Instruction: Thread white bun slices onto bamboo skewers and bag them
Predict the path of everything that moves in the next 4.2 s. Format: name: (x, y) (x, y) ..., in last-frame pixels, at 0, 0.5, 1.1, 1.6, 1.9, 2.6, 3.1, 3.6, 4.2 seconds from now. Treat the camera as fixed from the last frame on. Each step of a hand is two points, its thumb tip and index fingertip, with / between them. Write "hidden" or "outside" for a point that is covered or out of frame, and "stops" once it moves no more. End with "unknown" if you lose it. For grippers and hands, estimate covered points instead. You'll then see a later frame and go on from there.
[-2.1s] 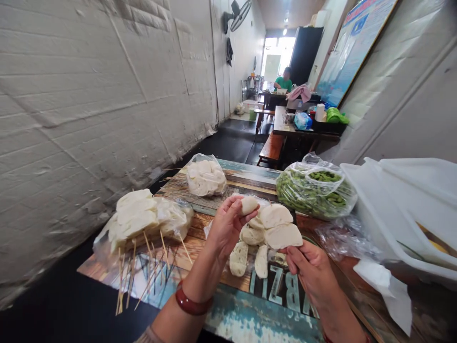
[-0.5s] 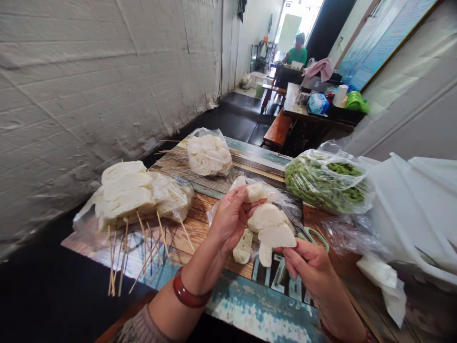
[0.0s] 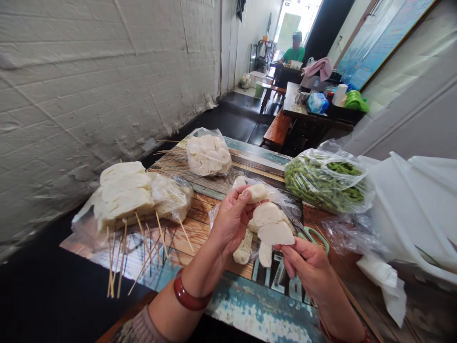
bamboo skewer with bun slices: (275, 232) (274, 230) (273, 228) (272, 230) (272, 230) (273, 234) (265, 219) (272, 221) (338, 198)
white bun slice: (256, 192) (258, 194) (263, 198) (260, 203) (258, 204) (262, 212) (253, 198) (260, 201) (336, 178)
left hand: (255, 191)/(253, 188) (259, 195)/(254, 189) (265, 201)/(260, 196) (257, 197)/(258, 186) (261, 204)/(262, 186) (269, 210)/(273, 203) (257, 194)/(256, 186) (272, 201)/(274, 200) (248, 188)/(250, 184)
right hand: (280, 246)/(271, 250) (279, 244)/(270, 251) (275, 242)/(275, 259) (277, 244)/(280, 264) (279, 244)/(278, 262) (276, 245)/(280, 267) (276, 246)/(271, 247) (279, 241)/(279, 255) (343, 224)/(330, 224)

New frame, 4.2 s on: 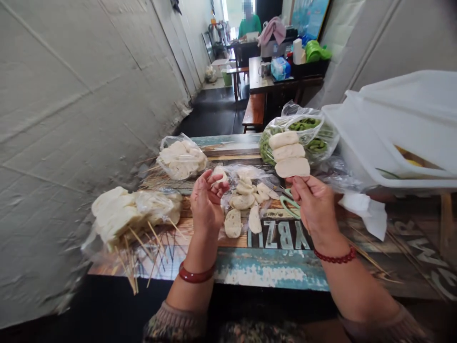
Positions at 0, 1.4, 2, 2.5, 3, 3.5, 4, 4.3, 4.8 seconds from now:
bamboo skewer with bun slices: (289, 156) (250, 180) (180, 212) (111, 220) (109, 211) stops
white bun slice: (283, 139) (241, 166) (165, 197) (102, 211) (98, 201) stops
clear plastic bag of bun slices: (244, 191) (244, 191) (244, 191) (244, 191) (244, 191) (244, 191) (234, 189) stops
left hand: (202, 176)/(211, 173) (205, 297)/(216, 271) outside/(142, 318) outside/(91, 342) outside (225, 220)/(232, 212) (219, 195)/(222, 185) (221, 192)/(222, 180) (225, 196)/(231, 185)
right hand: (294, 176)/(288, 180) (260, 211)/(255, 201) (182, 244)/(206, 253) (103, 244)/(120, 248) (174, 218)/(190, 214) (286, 204)/(280, 202) (258, 174)/(248, 170) (252, 181)/(243, 173) (252, 181)/(245, 173)

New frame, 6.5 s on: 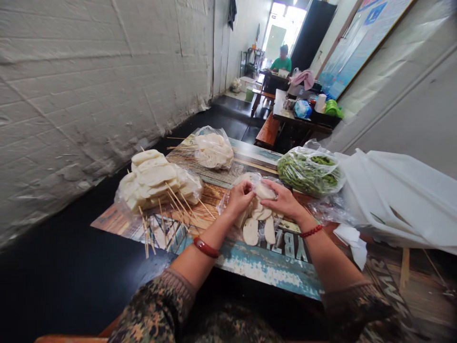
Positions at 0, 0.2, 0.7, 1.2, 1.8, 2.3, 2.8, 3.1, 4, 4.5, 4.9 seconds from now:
clear plastic bag of bun slices: (250, 191) (254, 190) (256, 192) (259, 190) (250, 188) (244, 190) (248, 189) (249, 189) (261, 190) stops
white bun slice: (266, 191) (272, 185) (292, 180) (260, 214) (261, 213) (261, 213) (261, 213) (261, 213) hidden hidden hidden
white bun slice: hidden hidden hidden hidden (243, 177) (250, 177) (257, 177) (263, 179) (260, 209) (267, 200) (275, 199)
thick white bun slice: hidden hidden hidden hidden hidden hidden hidden hidden (238, 196) (249, 191) (254, 199)
left hand: (255, 193)/(255, 191) (250, 193)/(251, 195) (243, 188)/(245, 184) (235, 181)/(238, 175) (235, 190)/(240, 177) (233, 187)/(232, 170) (233, 190)/(239, 182) (233, 189)/(237, 181) (239, 198)/(241, 193) (254, 195)/(247, 185) (256, 202)/(246, 186)
right hand: (261, 203)/(260, 181) (267, 192)/(267, 176) (301, 174)/(289, 175) (259, 220)/(255, 210) (264, 177)/(258, 174) (244, 176)/(244, 174) (261, 175)/(262, 174) (271, 178)/(269, 178) (264, 211)/(261, 202) (274, 202)/(265, 198) (286, 198)/(271, 196)

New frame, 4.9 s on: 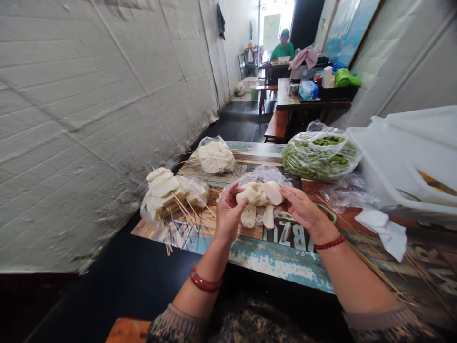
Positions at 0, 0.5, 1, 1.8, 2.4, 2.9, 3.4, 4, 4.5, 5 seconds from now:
white bun slice: (273, 192) (263, 209) stops
thick white bun slice: (246, 196) (246, 202) (247, 187) (258, 181) (245, 178) (250, 179) (247, 179) (247, 182) (249, 180) (253, 181)
green-handled scissors: (323, 211) (323, 211) (323, 211) (323, 211) (323, 211) (313, 204) (312, 205) (283, 204) (277, 206) (275, 211)
left hand: (247, 198)/(239, 185) (245, 203)/(246, 193) (249, 188)/(248, 185) (254, 181)/(255, 174) (245, 179)/(243, 174) (246, 182)/(244, 177) (241, 181)/(240, 176) (242, 183)/(244, 178) (245, 182)/(243, 175) (250, 183)/(247, 179)
right hand: (278, 190)/(268, 190) (266, 212)/(260, 201) (279, 190)/(276, 186) (343, 222)/(335, 215) (352, 228)/(347, 220) (319, 212)/(316, 202) (320, 213)/(317, 202) (278, 216)/(275, 189) (277, 222)/(271, 195) (273, 219)/(270, 196)

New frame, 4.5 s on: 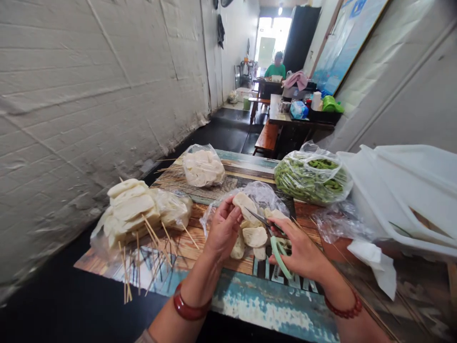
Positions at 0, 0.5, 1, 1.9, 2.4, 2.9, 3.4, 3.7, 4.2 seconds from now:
thick white bun slice: (246, 206) (249, 207) (248, 210) (254, 216) (245, 208) (251, 206) (223, 196) (231, 202) (227, 210)
green-handled scissors: (273, 234) (274, 238) (275, 235) (275, 234) (278, 234) (275, 234) (282, 222) (283, 217) (286, 221)
left hand: (241, 207)/(239, 197) (246, 209)/(242, 203) (244, 209)/(241, 204) (252, 213)/(252, 212) (243, 207)/(240, 203) (252, 212)/(247, 205) (228, 200)/(222, 187) (233, 207)/(233, 199) (245, 226)/(246, 216)
right hand: (273, 255)/(267, 221) (268, 250)/(266, 223) (273, 244)/(267, 224) (269, 242)/(266, 225) (271, 245)/(269, 223) (271, 244)/(267, 224) (285, 230)/(280, 213) (289, 229)/(281, 216) (317, 208)/(307, 201)

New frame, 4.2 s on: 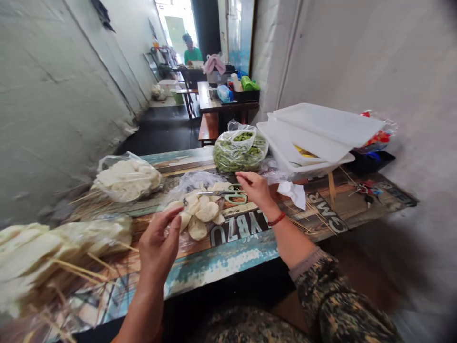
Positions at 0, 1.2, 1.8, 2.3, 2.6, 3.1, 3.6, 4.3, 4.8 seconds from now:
white bun slice: (207, 212) (207, 212) (207, 212) (207, 212) (207, 215) (212, 215) (194, 194) (181, 196) (178, 197)
bare bamboo skewer: hidden hidden (264, 162) (240, 159) (209, 180) (223, 175) (215, 180) (203, 205) (202, 207)
empty clear plastic bag: (273, 173) (273, 173) (267, 181) (258, 190) (274, 199) stops
left hand: (179, 218)/(182, 209) (178, 264)/(184, 258) (181, 260)/(186, 256) (181, 256)/(186, 249) (199, 219)/(199, 211) (212, 217)/(207, 216) (189, 195)/(187, 187) (175, 194)/(179, 194) (172, 193)/(177, 193)
right hand: (239, 176)/(234, 174) (278, 195)/(275, 193) (258, 163)/(265, 146) (244, 173)/(241, 159) (212, 191)/(211, 187) (224, 181)/(222, 178) (217, 185)/(213, 184) (204, 214)/(197, 208) (205, 215)/(197, 209)

